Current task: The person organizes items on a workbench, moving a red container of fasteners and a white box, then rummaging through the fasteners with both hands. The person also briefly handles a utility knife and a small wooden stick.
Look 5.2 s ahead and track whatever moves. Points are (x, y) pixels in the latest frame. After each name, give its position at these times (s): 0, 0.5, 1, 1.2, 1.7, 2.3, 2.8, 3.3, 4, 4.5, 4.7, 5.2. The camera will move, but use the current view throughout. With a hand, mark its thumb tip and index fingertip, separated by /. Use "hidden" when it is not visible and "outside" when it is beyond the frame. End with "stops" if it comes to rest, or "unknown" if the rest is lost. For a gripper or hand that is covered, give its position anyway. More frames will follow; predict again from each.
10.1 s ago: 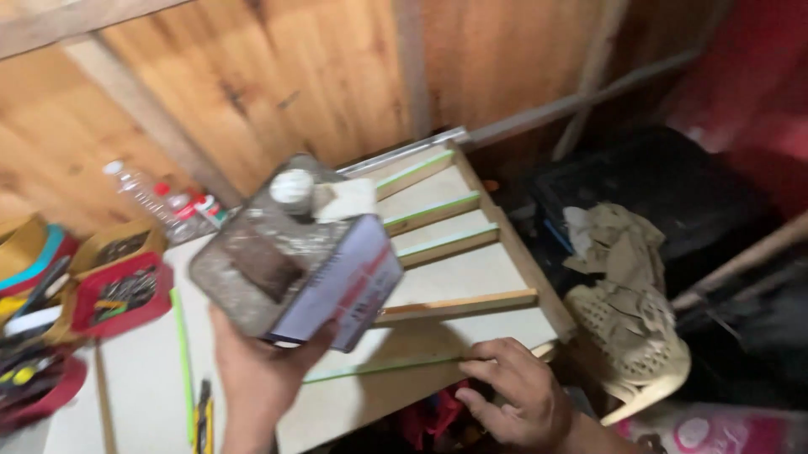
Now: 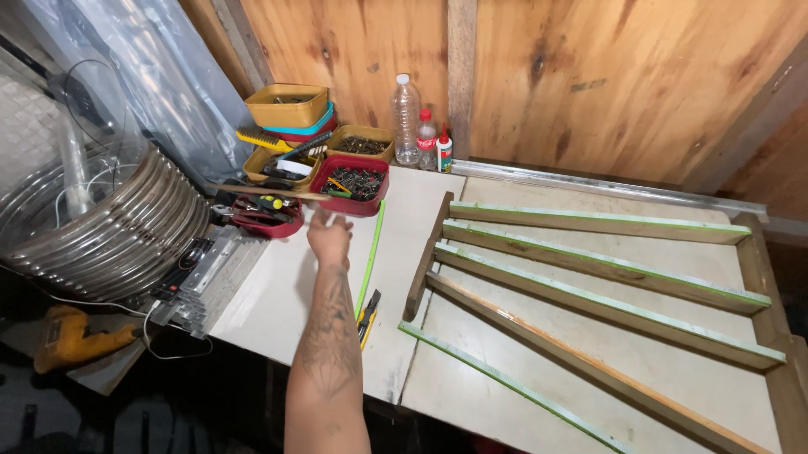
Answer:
yellow utility knife: (367, 320) (367, 320) (365, 339) (370, 337) (360, 336) (360, 336) (360, 336) (372, 345) (397, 369) stops
long green strip: (511, 383) (511, 383) (511, 383) (511, 383) (511, 383) (511, 383) (530, 394) (525, 381) (555, 404) outside outside outside
left hand: (340, 220)/(321, 210) (363, 283)/(357, 287) (366, 354)/(348, 339) (368, 358)/(350, 339) (409, 361)/(400, 349) (524, 406)/(527, 377) (451, 351)/(443, 337) (375, 381)/(377, 366) (508, 403)/(511, 384) outside/(608, 453) outside outside

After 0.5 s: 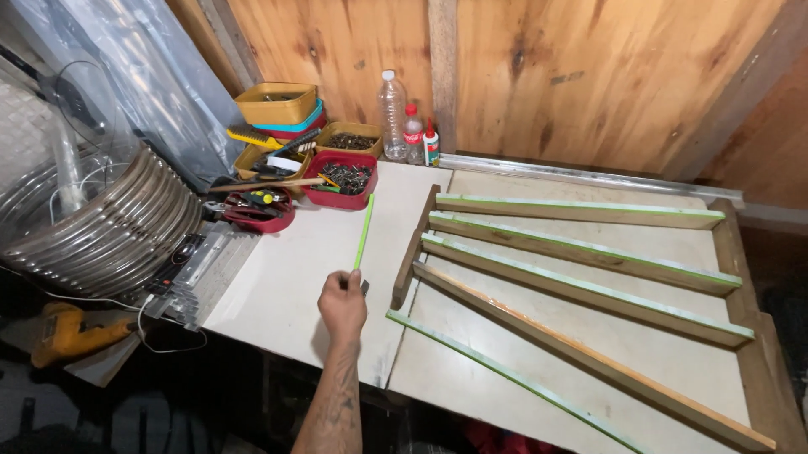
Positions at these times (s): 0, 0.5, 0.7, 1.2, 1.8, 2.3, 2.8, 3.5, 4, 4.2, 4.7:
yellow utility knife: (364, 289) (357, 325) (362, 323) (354, 324) (354, 324) (354, 324) (366, 332) (388, 352) stops
long green strip: (515, 377) (515, 377) (515, 377) (515, 377) (515, 377) (519, 377) (514, 365) (540, 383) (604, 438) outside outside
left hand: (356, 273)/(350, 277) (360, 343)/(342, 329) (361, 345)/(344, 327) (401, 347)/(393, 336) (513, 387)/(515, 360) (441, 336)/(433, 324) (369, 368)/(371, 354) (496, 384)/(498, 366) (595, 442)/(590, 428) outside outside/(492, 438)

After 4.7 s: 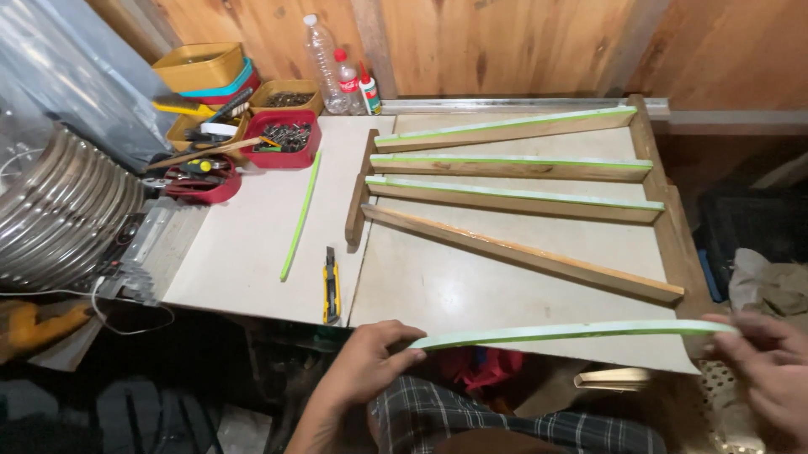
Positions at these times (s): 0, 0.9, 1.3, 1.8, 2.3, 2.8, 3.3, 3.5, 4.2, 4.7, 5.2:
yellow utility knife: (331, 286) (331, 286) (331, 286) (331, 286) (331, 286) (331, 286) (334, 268) (311, 240) (383, 272) (437, 228) (322, 171)
long green strip: (571, 330) (522, 319) (513, 311) (513, 311) (513, 311) (519, 252) (531, 243) stops
short green strip: (303, 216) (303, 216) (303, 216) (303, 216) (303, 216) (303, 216) (303, 216) (303, 216) (389, 270) (455, 289) (503, 258)
wooden slatted frame: (515, 201) (515, 201) (515, 201) (517, 169) stops
left hand: (423, 354)/(426, 338) (386, 290)/(386, 280) (367, 245)/(336, 230) (387, 217)/(366, 207) (414, 295)/(428, 275) (433, 233)/(436, 211) (334, 294)/(318, 271) (318, 259)/(299, 243) (409, 285)/(395, 282) (443, 244)/(435, 232) (327, 177)/(325, 177)
right hand: (722, 330)/(727, 316) (666, 373)/(669, 355) (687, 339)/(736, 328) (691, 308)/(724, 293) (649, 321)/(665, 307) (581, 280)/(585, 271) (554, 278)/(570, 265) (524, 318)/(536, 301) (512, 338)/(533, 317) (509, 330)/(508, 313) (565, 305)/(565, 294)

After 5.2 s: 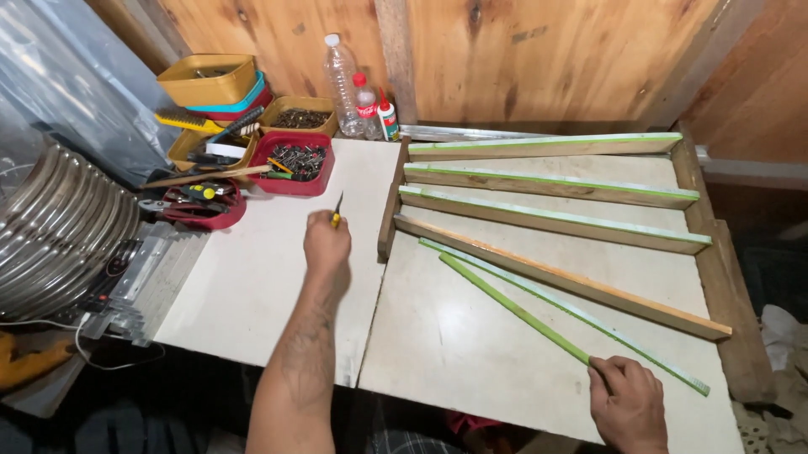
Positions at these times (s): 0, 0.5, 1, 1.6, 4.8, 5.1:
yellow utility knife: (336, 218) (322, 191) (308, 272) (443, 413) hidden outside
red container of fasteners: (293, 164) (293, 161) (303, 232) (402, 334) hidden hidden
left hand: (339, 219)/(337, 217) (323, 201)/(311, 174) (311, 278)/(316, 277) (437, 399)/(441, 381) unknown

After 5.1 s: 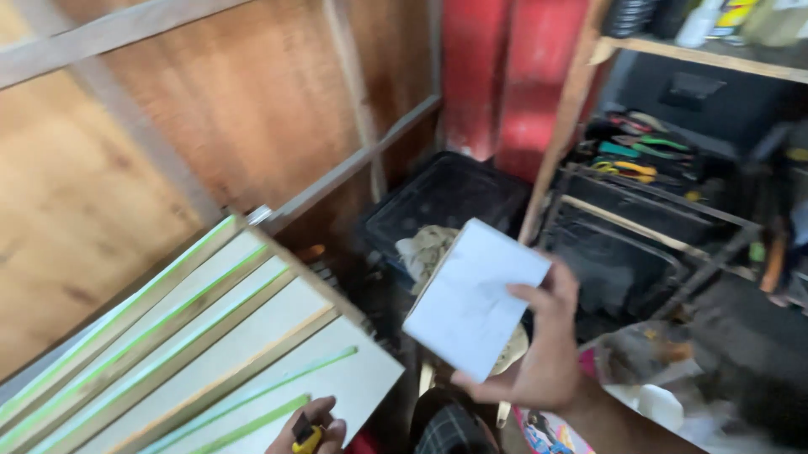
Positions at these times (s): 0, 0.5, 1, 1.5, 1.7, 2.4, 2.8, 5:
yellow utility knife: (304, 439) outside outside outside outside outside outside outside
white box: (476, 300) outside outside outside outside outside stops
left hand: (337, 441)/(334, 412) outside outside outside outside outside outside outside
right hand: (463, 380)/(515, 286) outside/(313, 444) outside outside outside outside outside unknown

